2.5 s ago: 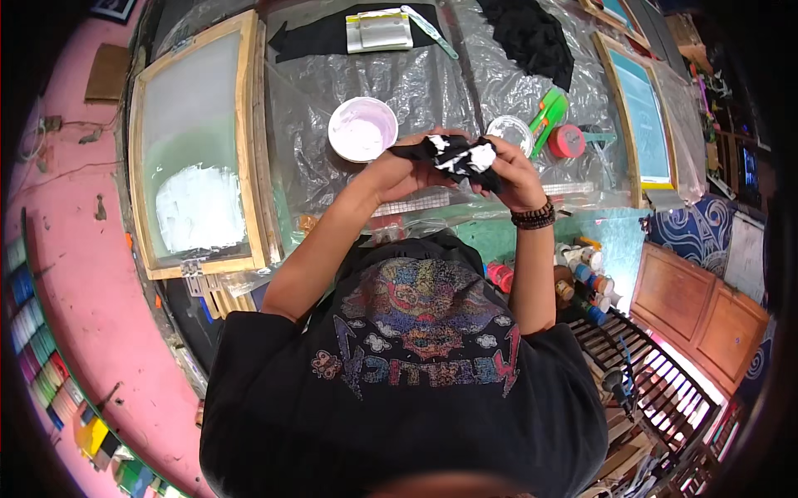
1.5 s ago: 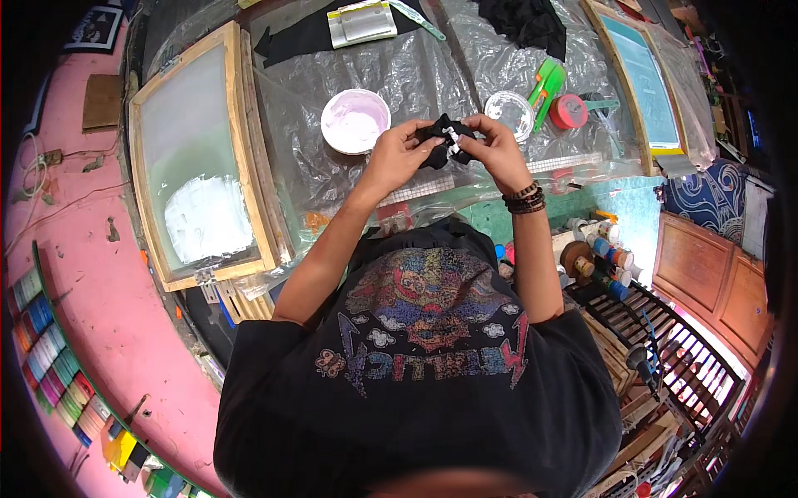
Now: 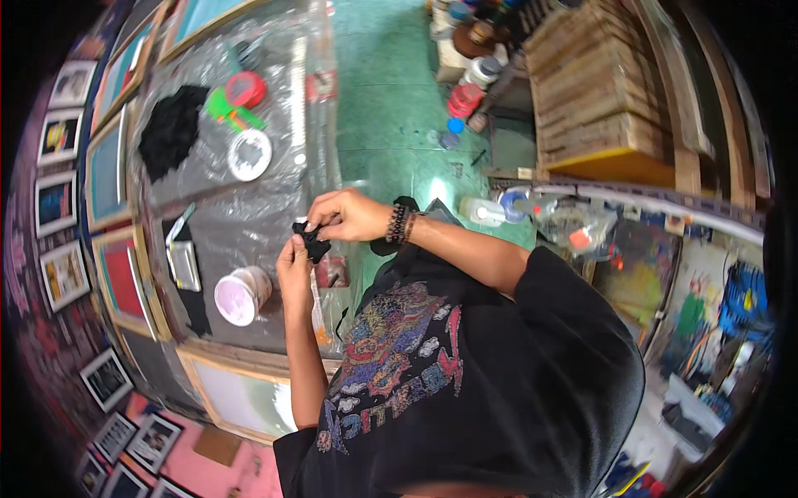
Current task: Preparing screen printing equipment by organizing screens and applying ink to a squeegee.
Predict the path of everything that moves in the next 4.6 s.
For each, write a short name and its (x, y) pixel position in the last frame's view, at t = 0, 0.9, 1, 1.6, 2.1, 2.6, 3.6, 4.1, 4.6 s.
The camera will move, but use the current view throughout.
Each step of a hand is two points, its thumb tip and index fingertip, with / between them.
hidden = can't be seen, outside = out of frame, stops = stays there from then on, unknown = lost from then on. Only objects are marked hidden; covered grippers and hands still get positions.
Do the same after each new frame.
small ink-stained black rag: (312, 239) (476, 278) (480, 285) (536, 299) (497, 297) (499, 282) (448, 283) (458, 274) (484, 265)
left hand: (295, 235)/(311, 233) (472, 276)/(469, 250) (474, 275)/(469, 249) (497, 277)/(511, 253) (487, 287)/(492, 245) (434, 343)/(447, 261) (428, 361)/(427, 277) (408, 358)/(407, 274) (407, 377)/(407, 285)
right hand: (321, 236)/(314, 229) (475, 287)/(478, 273) (483, 288)/(486, 274) (538, 301)/(550, 288) (498, 304)/(500, 293) (500, 280)/(501, 272) (449, 277)/(445, 266) (457, 272)/(457, 259) (485, 252)/(488, 240)

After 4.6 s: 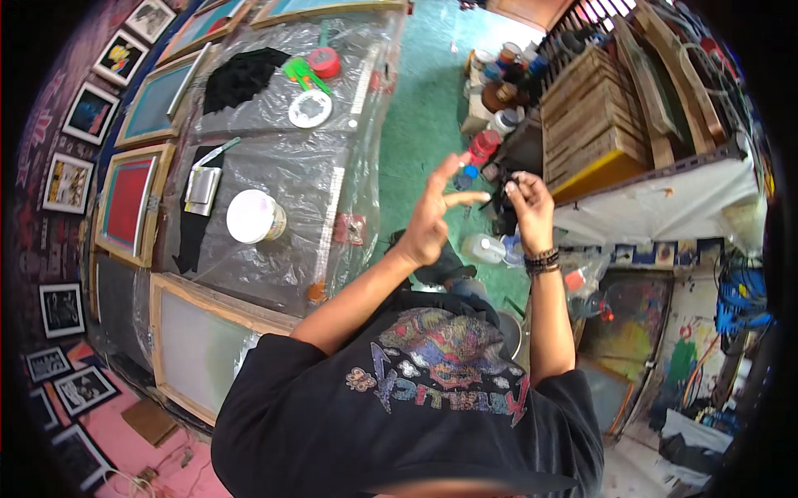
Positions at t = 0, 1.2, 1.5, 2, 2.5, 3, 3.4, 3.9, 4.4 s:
small ink-stained black rag: (505, 203) (563, 216) (599, 241) (582, 251) (552, 248) (538, 242) (533, 237) stops
clear plastic trash bag: (581, 276) (581, 276) (581, 276) (581, 276) (577, 267) (564, 274) (565, 269) stops
left hand: (447, 233)/(455, 155) (538, 186)/(536, 190) (601, 224)/(588, 233) (583, 254)/(581, 252) (553, 256)/(551, 251) (540, 250)/(537, 246) (535, 245)/(533, 240) stops
right hand: (507, 187)/(509, 180) (558, 216)/(561, 207) (606, 243)/(607, 237) (603, 267)/(602, 262) (601, 264)/(601, 266) (589, 266)/(589, 267) (597, 264)/(596, 266) (599, 258)/(595, 257) (604, 250)/(600, 261)

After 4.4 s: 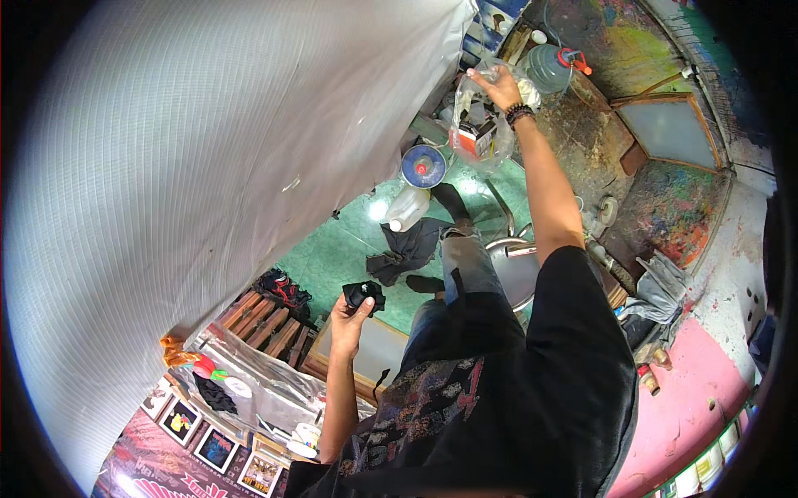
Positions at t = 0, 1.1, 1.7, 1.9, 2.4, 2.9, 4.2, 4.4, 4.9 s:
small ink-stained black rag: (363, 296) (347, 317) (309, 427) (312, 452) (327, 458) (300, 448) (199, 342) (189, 320) (196, 328)
clear plastic trash bag: (481, 121) (520, 154) (458, 282) (407, 306) (306, 350) (250, 326) (240, 291) stops
left hand: (371, 299)/(370, 291) (356, 319)/(352, 310) (319, 414)/(308, 401) (321, 439)/(312, 427) (332, 450)/(325, 442) (302, 441)/(300, 436) (209, 327)/(209, 325) (201, 308)/(197, 306) (230, 309)/(231, 307)
right hand: (470, 74)/(491, 76) (555, 117)/(550, 123) (403, 367)/(397, 346) (341, 393)/(340, 373) (244, 387)/(245, 380) (217, 360)/(217, 353) (199, 275)/(202, 271) (216, 263)/(218, 259) (240, 255)/(243, 251)

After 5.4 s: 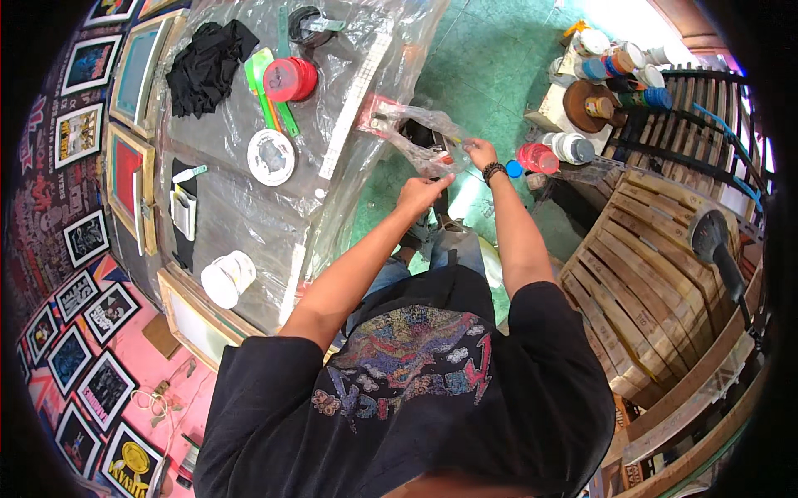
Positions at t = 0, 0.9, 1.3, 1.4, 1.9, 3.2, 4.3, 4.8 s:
clear plastic trash bag: (421, 139) (461, 159) (460, 160) (458, 159) (461, 148) (462, 142) stops
white ink tub: (227, 279) (227, 279) (227, 279) (227, 279) (227, 279) (227, 279) (223, 112) (226, 127)
left hand: (455, 181)/(439, 195) (436, 202)/(436, 212) (432, 202)/(432, 209) (434, 206)/(434, 214) (437, 203)/(437, 212) (271, 279)/(257, 298) (250, 118)/(229, 117) (396, 16)/(385, 15)
right hand: (468, 148)/(470, 139) (543, 171)/(539, 173) (544, 169)/(540, 171) (542, 167)/(537, 170) (547, 155)/(545, 159) (505, 28)/(508, 12) (558, 52)/(565, 33) unknown

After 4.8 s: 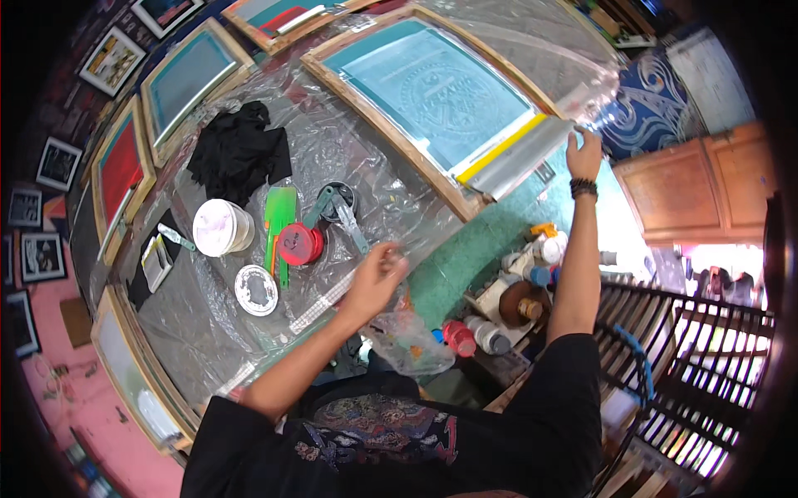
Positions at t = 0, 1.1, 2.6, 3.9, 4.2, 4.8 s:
blue screen frame with round logo: (430, 100) (457, 104) (149, 339) (392, 202) (454, 162) (425, 124)
yellow-bladed metal squeegee: (514, 157) (538, 184) (212, 426) (435, 325) (499, 280) (499, 211)
left hand: (401, 262)/(394, 245) (451, 180)/(424, 173) (143, 426)/(133, 405) (301, 270)/(293, 236) (377, 239)/(359, 211) (386, 209)/(362, 195)
right hand: (574, 136)/(579, 129) (569, 102)/(576, 110) (224, 316)/(246, 304) (561, 257)/(562, 262) (580, 199)/(583, 205) (539, 120)/(545, 127)

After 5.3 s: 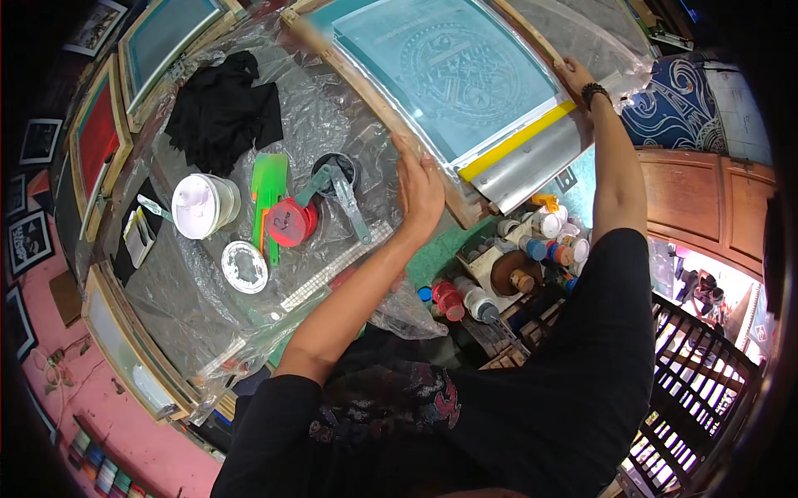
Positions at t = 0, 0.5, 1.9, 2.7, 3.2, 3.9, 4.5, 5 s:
blue screen frame with round logo: (443, 81) (442, 77) (436, 47) stops
wooden screen frame with white ink patch: (131, 342) (131, 342) (142, 346) (153, 319) (105, 292) (69, 211) (77, 202) (84, 197)
left hand: (428, 158)/(391, 137) (433, 165)/(394, 139) (153, 441)/(147, 436) (155, 414)/(162, 410) (113, 404)/(122, 396) (56, 318)/(61, 307) (60, 310)/(65, 298) (62, 304)/(67, 290)
right hand: (553, 61)/(559, 58) (549, 60)/(556, 58) (182, 367)/(181, 352) (180, 394)/(194, 387) (128, 370)/(131, 359) (66, 231)/(78, 210) (77, 211)/(89, 190) (82, 213)/(94, 194)

